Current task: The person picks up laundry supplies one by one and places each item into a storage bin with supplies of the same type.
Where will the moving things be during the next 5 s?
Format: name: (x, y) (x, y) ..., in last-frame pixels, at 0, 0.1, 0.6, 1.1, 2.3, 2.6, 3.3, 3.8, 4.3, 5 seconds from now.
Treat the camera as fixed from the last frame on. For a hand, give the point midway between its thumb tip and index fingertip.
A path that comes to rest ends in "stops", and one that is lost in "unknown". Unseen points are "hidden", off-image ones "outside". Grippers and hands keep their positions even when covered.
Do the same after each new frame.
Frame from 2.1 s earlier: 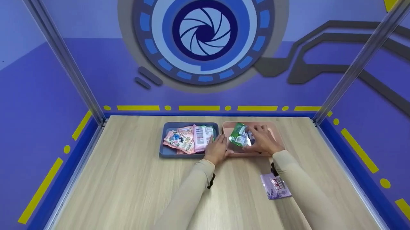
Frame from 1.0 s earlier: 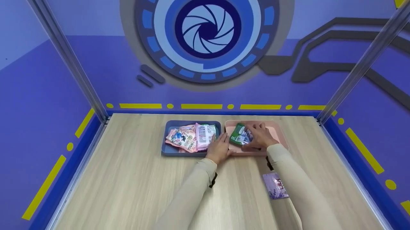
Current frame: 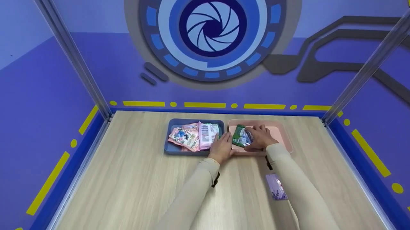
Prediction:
right hand: (247, 140) (247, 141) (246, 142) (246, 142) (250, 140) (253, 143) (262, 152) (267, 161) (271, 171) (280, 188)

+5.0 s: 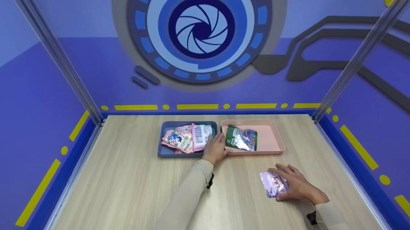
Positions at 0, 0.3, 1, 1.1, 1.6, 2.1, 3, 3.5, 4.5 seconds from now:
lavender Liby detergent pouch: (276, 183) (277, 183) (277, 183) (277, 183) (278, 183) (278, 183) (277, 181) (278, 179) (276, 169)
right hand: (274, 185) (277, 186) (278, 185) (277, 185) (280, 186) (279, 186) (280, 185) (281, 184) (279, 175)

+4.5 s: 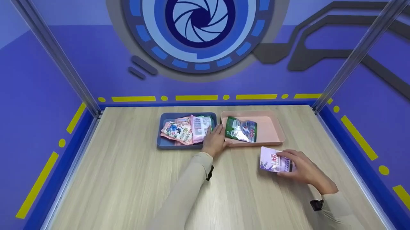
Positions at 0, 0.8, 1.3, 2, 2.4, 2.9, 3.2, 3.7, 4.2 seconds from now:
lavender Liby detergent pouch: (276, 160) (272, 146) (268, 136) (264, 129) (263, 127) (261, 126) (260, 126) stops
right hand: (279, 166) (275, 152) (272, 142) (267, 135) (267, 134) (264, 133) (264, 132) (262, 131) (262, 130)

